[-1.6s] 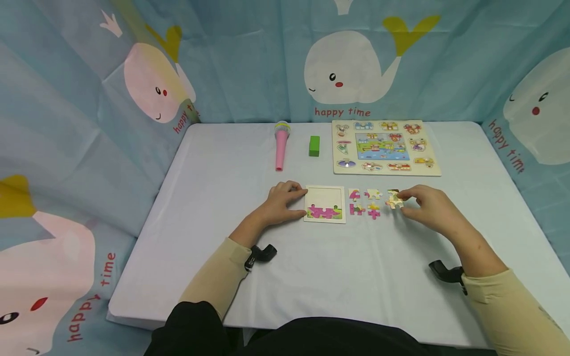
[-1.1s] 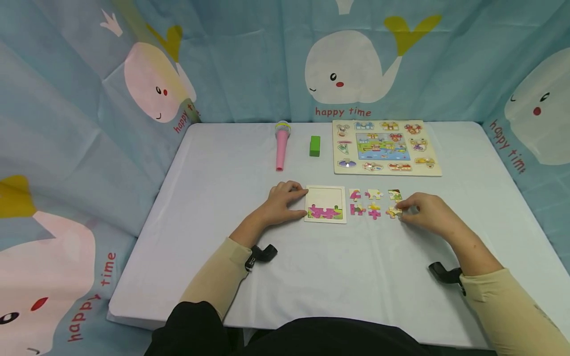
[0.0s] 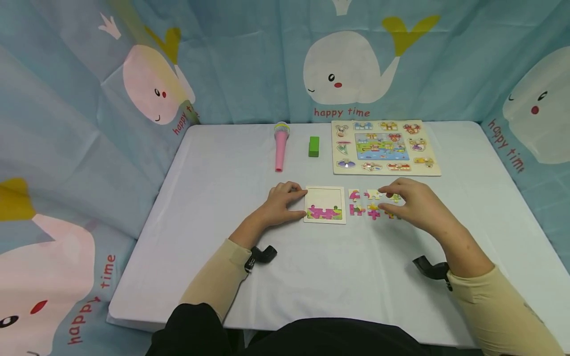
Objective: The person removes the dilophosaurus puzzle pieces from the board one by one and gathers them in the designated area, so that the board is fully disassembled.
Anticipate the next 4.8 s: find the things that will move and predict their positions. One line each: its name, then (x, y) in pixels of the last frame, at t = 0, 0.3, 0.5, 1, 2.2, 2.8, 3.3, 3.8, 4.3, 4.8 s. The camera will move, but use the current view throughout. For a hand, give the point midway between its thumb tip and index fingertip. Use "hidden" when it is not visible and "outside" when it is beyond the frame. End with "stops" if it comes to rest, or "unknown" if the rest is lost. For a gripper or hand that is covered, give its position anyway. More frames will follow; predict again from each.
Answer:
pink and green corner puzzle piece: (314, 212) (314, 212) (314, 212) (314, 212) (316, 208) (321, 201) (339, 203) (357, 216) (358, 227) (356, 233)
right hand: (377, 201) (358, 199) (341, 201) (316, 208) (307, 213) (315, 204) (331, 206) (354, 221) (352, 232) (346, 223)

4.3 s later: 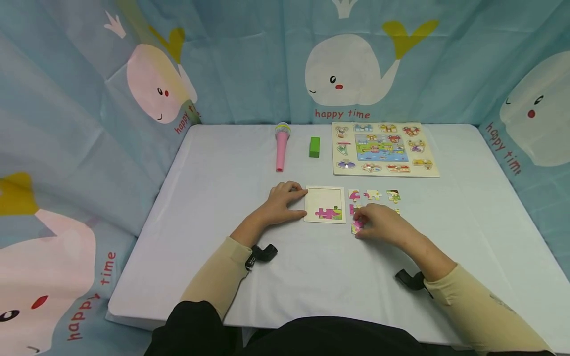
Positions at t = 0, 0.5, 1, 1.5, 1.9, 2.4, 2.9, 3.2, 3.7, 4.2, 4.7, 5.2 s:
mostly pink edge puzzle piece: (325, 213) (325, 213) (325, 213) (325, 213) (325, 213) (323, 214) (323, 215) (324, 217) (332, 217) (355, 213) (377, 218) (376, 228)
right hand: (352, 232) (346, 222) (325, 216) (323, 218) (324, 217) (323, 218) (320, 219) (322, 221) (332, 221) (355, 219) (378, 223) (377, 232)

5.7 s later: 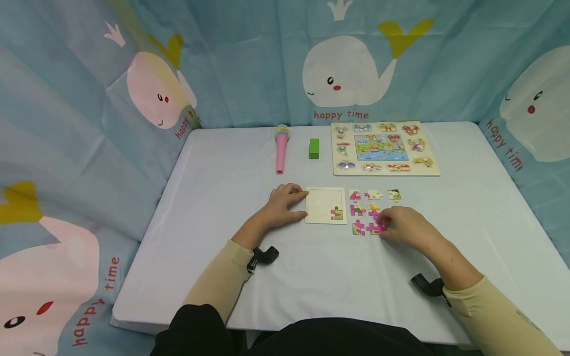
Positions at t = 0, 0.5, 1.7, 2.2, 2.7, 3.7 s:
green and pink corner puzzle piece: (337, 214) (337, 214) (338, 214) (337, 212) (338, 213) (377, 215)
right hand: (376, 232) (372, 220) (332, 217) (333, 217) (334, 216) (369, 218)

